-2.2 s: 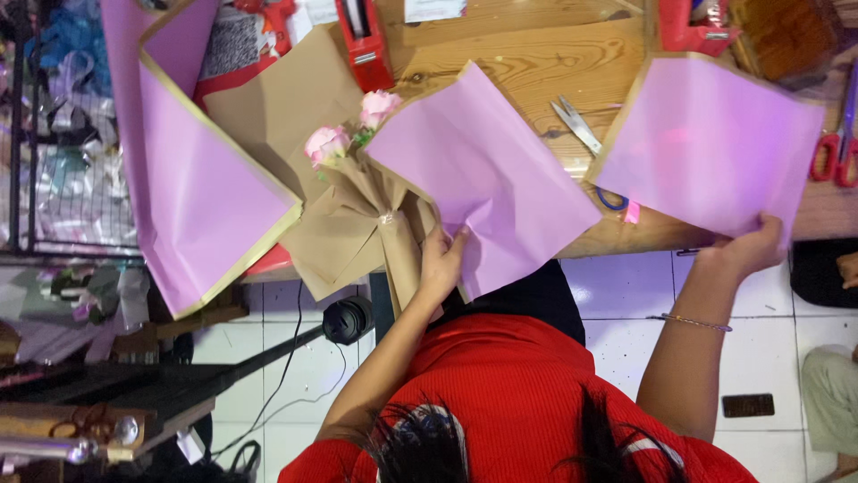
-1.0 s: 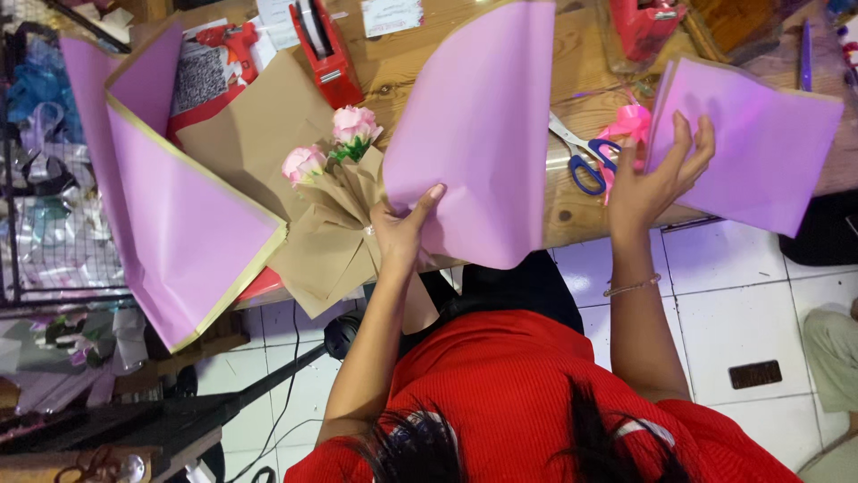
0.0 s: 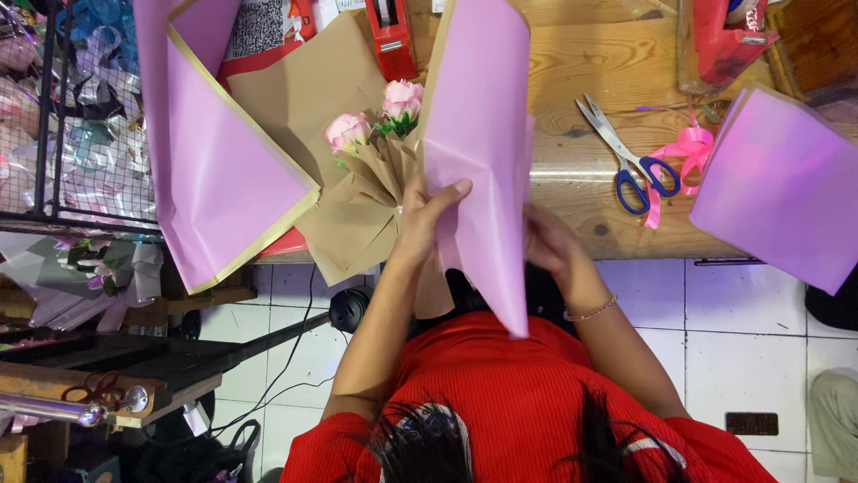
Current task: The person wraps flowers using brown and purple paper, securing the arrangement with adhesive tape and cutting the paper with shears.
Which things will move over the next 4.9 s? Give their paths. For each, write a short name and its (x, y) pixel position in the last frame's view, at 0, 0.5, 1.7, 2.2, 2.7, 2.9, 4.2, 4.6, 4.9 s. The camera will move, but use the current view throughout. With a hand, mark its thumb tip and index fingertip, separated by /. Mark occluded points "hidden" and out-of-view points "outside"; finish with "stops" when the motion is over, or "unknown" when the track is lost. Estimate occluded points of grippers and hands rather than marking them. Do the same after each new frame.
purple wrapping sheet with gold border: (479, 154) (527, 134) (492, 101) (492, 77) (502, 79) (507, 82) (505, 81) (504, 81) (498, 103)
blue-handled scissors: (625, 157) (625, 157) (610, 162) (700, 112) (616, 229) (593, 254) (594, 249) (596, 246) (603, 230)
left hand: (472, 179)/(459, 162) (523, 225)/(533, 245) (483, 128)/(493, 131) (475, 102)/(518, 119) (542, 117)/(529, 103) (547, 125)/(532, 121) (552, 131)/(531, 121) (553, 135)/(531, 127) (552, 166)/(532, 171)
right hand: (514, 197)/(507, 208) (578, 104)/(582, 99) (616, 197)/(635, 181) (699, 168)/(710, 150) (646, 265)/(580, 252) (647, 297)/(556, 300) (641, 286)/(559, 296) (643, 282)/(561, 293) (653, 265)/(572, 277)

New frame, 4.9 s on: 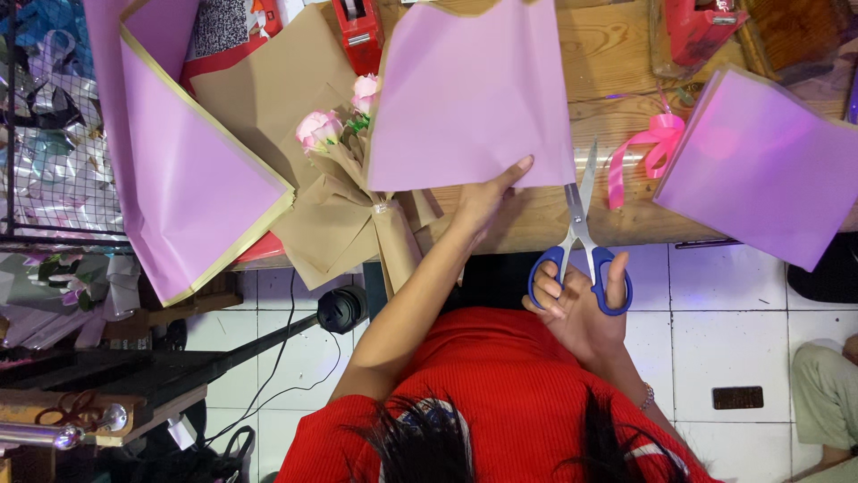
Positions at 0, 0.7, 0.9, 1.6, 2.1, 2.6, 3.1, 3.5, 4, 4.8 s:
purple wrapping sheet with gold border: (471, 97) (451, 117) (449, 124) (444, 138) (442, 141) (441, 151) (439, 155) (436, 152) (441, 153) (452, 158)
blue-handled scissors: (578, 224) (570, 224) (570, 219) (561, 209) (552, 199) (545, 181) (540, 167) (537, 156) (538, 138) (546, 108)
left hand: (527, 159)/(509, 164) (521, 177)/(497, 183) (520, 180)/(495, 191) (527, 209)/(489, 211) (527, 207)/(486, 208) (513, 213)/(479, 208) (506, 226)/(477, 223) (495, 232)/(480, 228) (499, 241)/(480, 229) (526, 246)/(496, 239)
right hand: (630, 256)/(551, 271) (619, 259)/(557, 273) (628, 249)/(556, 264) (605, 219)/(548, 243) (589, 203)/(542, 229) (587, 191)/(540, 217) (580, 175)/(533, 206) (574, 161)/(529, 195) (572, 145)/(530, 179) (582, 117)/(532, 150)

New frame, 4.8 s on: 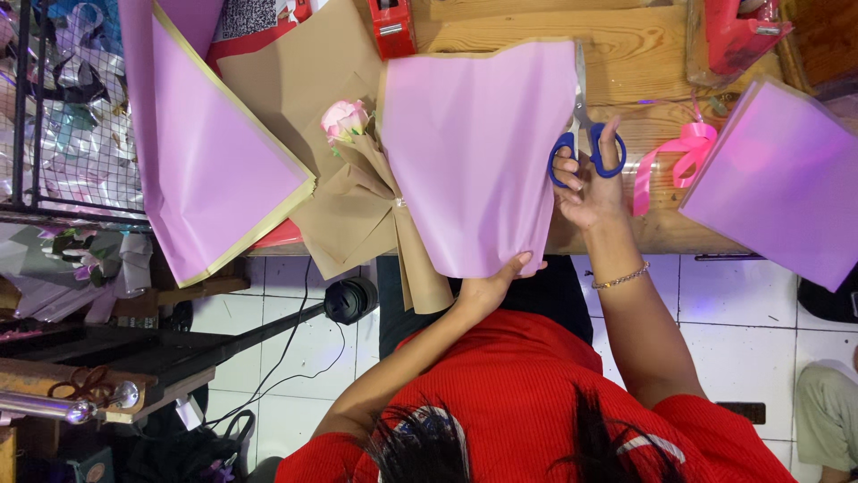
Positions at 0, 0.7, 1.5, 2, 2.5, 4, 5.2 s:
purple wrapping sheet with gold border: (479, 154) (485, 160) (479, 163) (548, 164) (596, 175) (536, 162) (528, 195)
blue-handled scissors: (581, 109) (589, 95) (622, 110) (596, 94) (596, 94) (596, 94) (384, 10)
left hand: (550, 248)/(518, 239) (530, 250)/(504, 241) (530, 254)/(499, 235) (474, 231)/(475, 211) (468, 212)/(457, 165) (463, 134)/(465, 124) (470, 176)/(462, 169)
right hand: (619, 120)/(563, 151) (627, 102)/(574, 130) (619, 142)/(649, 128) (615, 151)/(624, 142) (665, 153)/(677, 145) (549, 181)/(566, 168) (375, 44)/(424, 68)

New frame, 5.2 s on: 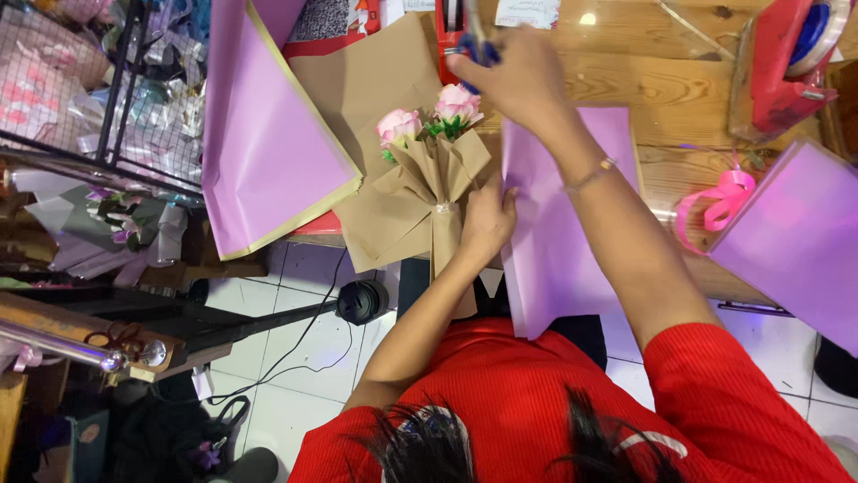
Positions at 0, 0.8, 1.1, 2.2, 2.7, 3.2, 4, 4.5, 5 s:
purple wrapping sheet with gold border: (566, 217) (569, 204) (593, 176) (614, 142) (601, 163) (600, 166) (605, 169) (602, 161) (602, 149)
blue-handled scissors: (476, 30) (377, 95) stops
left hand: (512, 193)/(505, 185) (517, 178)/(511, 182) (541, 155)/(534, 148) (506, 118)/(515, 83) (577, 211)/(572, 151) (567, 236)/(559, 168) (561, 238)/(557, 167) (555, 230)/(556, 160) (554, 213)/(561, 150)
right hand: (449, 59)/(491, 86) (388, 119)/(396, 73) (631, 200)/(667, 182) (710, 202)/(709, 194) (701, 198)/(705, 193) (648, 201)/(656, 195) (600, 227)/(595, 197) (575, 222)/(580, 190) (565, 213)/(575, 179)

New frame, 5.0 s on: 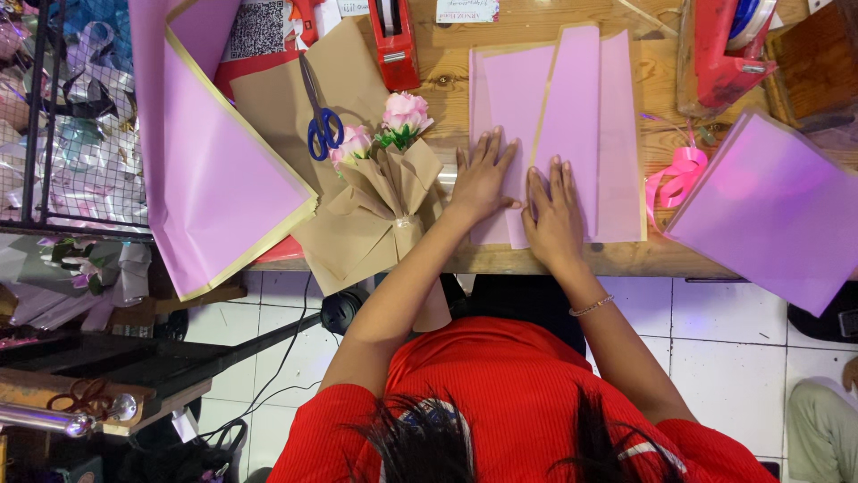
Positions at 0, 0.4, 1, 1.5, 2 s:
left hand: (516, 208)/(516, 144) (515, 209)/(523, 144) (518, 207)/(536, 149) stops

